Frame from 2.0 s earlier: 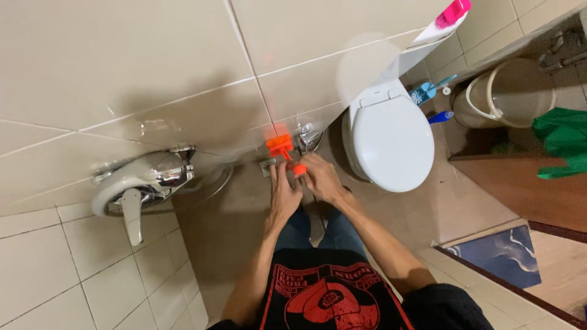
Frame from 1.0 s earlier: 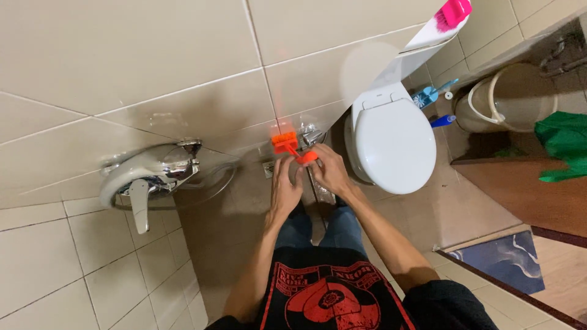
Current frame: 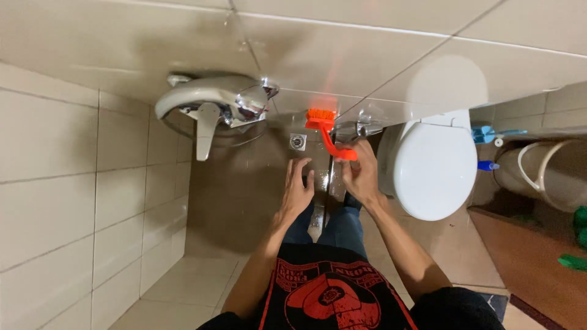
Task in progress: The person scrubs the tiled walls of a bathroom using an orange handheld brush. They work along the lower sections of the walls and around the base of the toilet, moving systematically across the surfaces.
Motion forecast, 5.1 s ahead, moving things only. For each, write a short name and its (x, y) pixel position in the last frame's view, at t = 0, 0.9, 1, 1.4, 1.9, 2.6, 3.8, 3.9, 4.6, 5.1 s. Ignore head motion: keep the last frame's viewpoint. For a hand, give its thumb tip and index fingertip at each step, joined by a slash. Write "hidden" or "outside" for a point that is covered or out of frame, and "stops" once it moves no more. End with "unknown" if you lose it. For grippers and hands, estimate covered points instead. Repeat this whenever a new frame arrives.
orange scrub brush: (327, 139) (283, 139) (282, 138) (281, 139) (287, 147) (286, 146) (307, 138) (311, 139) (329, 140) (326, 138)
left hand: (312, 172)/(309, 158) (284, 182)/(277, 168) (284, 182)/(277, 169) (276, 189)/(270, 175) (288, 190)/(279, 176) (282, 186)/(274, 169) (288, 182)/(281, 168) (289, 182)/(282, 167) (301, 180)/(298, 165) (303, 177)/(299, 161)
right hand: (341, 155)/(341, 155) (298, 150)/(299, 143) (293, 146)/(294, 140) (292, 144)/(296, 140) (302, 152)/(303, 148) (303, 147)/(304, 141) (313, 139)/(313, 136) (321, 142)/(320, 139) (346, 151)/(344, 148) (334, 148)/(332, 146)

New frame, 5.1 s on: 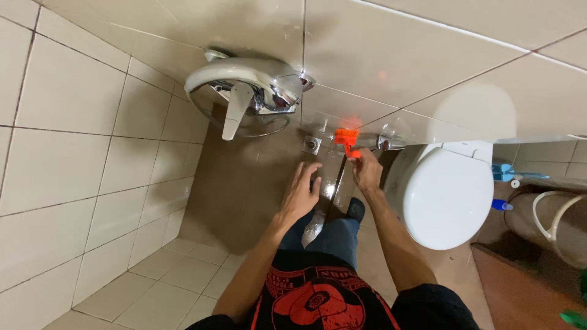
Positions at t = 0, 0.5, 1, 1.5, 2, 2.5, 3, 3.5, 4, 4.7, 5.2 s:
orange scrub brush: (349, 145) (337, 137) (332, 136) (319, 133) (324, 131) (368, 144) (375, 142) (412, 152) (401, 151) (389, 149) (389, 153)
left hand: (319, 179)/(318, 163) (313, 175)/(312, 160) (305, 175)/(304, 159) (297, 180)/(295, 165) (307, 181)/(306, 167) (333, 179)/(335, 164) (336, 175)/(340, 161) (369, 174)/(375, 161) (379, 172)/(384, 157) (357, 172)/(357, 156) (365, 177)/(369, 159)
right hand: (354, 156)/(353, 154) (341, 146)/(341, 147) (343, 146)/(341, 145) (322, 143)/(323, 142) (327, 142)/(327, 137) (375, 160)/(374, 160) (381, 158)/(382, 156) (420, 178)/(419, 170) (403, 172)/(401, 164) (393, 169)/(393, 164) (394, 169)/(396, 162)

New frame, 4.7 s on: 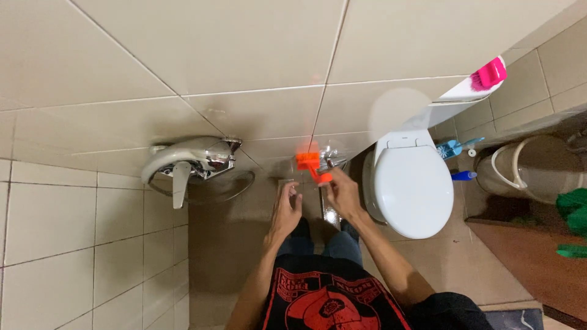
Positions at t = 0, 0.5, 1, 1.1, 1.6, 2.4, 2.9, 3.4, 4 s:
orange scrub brush: (313, 169) (312, 172) (312, 182) (316, 184) (354, 200) (284, 262) (219, 297) (180, 277) (80, 212)
left hand: (301, 196)/(296, 184) (305, 197)/(301, 183) (314, 196)/(315, 177) (318, 196)/(319, 179) (361, 204)/(349, 193) (297, 264)/(291, 255) (233, 292)/(227, 285) (201, 276)/(201, 268) (114, 223)/(109, 211)
right hand: (323, 183)/(320, 179) (322, 183)/(320, 177) (316, 192)/(319, 183) (321, 193)/(323, 184) (373, 199)/(369, 190) (297, 258)/(291, 245) (222, 295)/(219, 283) (180, 286)/(177, 276) (88, 229)/(78, 219)

